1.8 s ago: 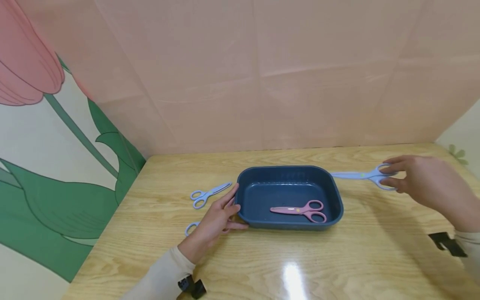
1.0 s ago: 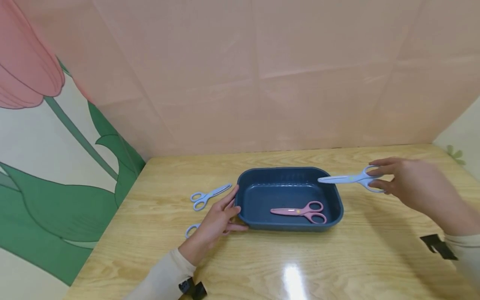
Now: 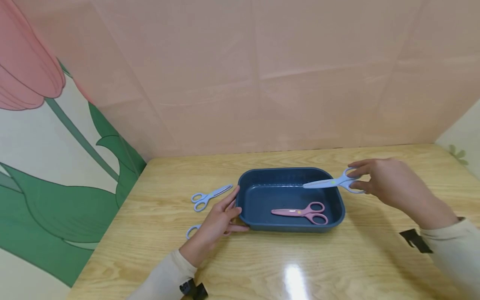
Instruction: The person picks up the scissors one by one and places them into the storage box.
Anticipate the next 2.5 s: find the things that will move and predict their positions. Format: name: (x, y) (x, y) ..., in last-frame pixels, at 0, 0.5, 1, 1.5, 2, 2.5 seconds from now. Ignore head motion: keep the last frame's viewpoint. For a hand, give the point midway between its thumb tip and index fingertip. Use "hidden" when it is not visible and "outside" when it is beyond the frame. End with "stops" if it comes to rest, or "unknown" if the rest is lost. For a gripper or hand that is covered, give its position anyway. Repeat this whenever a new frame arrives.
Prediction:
light blue scissors: (338, 182) (339, 183) (337, 183) (329, 181) (318, 177) (319, 180)
right hand: (357, 183) (358, 183) (357, 185) (347, 182) (339, 178) (340, 181)

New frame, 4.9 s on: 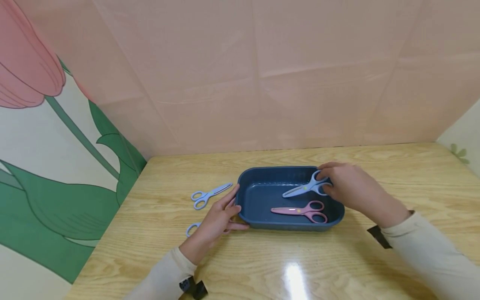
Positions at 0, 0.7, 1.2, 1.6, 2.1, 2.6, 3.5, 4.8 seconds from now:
light blue scissors: (308, 187) (303, 188) (290, 198) stops
left hand: (249, 195) (249, 195) (249, 195) (249, 195) (249, 196) (249, 195) (249, 195) (209, 185)
right hand: (328, 186) (324, 187) (325, 184) (329, 181) (346, 180) (343, 182) stops

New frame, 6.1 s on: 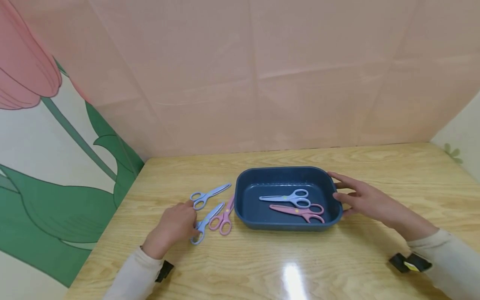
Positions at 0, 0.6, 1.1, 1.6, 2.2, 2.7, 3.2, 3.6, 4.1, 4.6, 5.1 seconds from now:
light blue scissors: (205, 223) (204, 220) (204, 214) (203, 207) (203, 204) (204, 198) (205, 198) (205, 199) (207, 202) stops
left hand: (203, 234) (199, 231) (200, 225) (199, 212) (199, 209) (203, 200) (204, 199) (204, 200) (205, 203) stops

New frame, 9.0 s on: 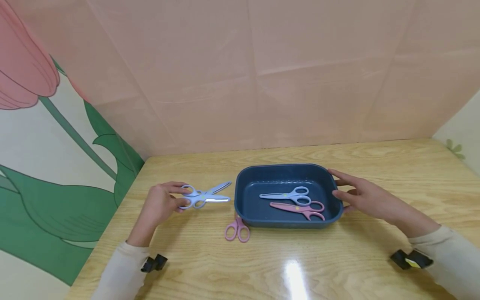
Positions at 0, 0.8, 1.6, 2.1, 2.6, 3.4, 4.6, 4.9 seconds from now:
light blue scissors: (201, 197) (205, 200) (203, 198) (210, 199) (214, 197) (228, 198) (249, 199) (249, 199)
left hand: (199, 198) (203, 200) (201, 198) (207, 200) (211, 199) (226, 199) (247, 199) (249, 199)

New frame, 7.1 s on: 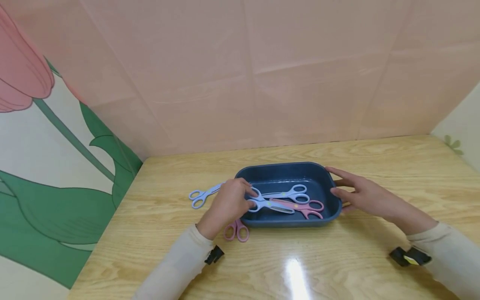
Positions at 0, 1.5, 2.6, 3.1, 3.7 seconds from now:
light blue scissors: (267, 203) (272, 208) (272, 212) stops
left hand: (266, 202) (270, 209) (228, 180) (212, 186) (208, 187)

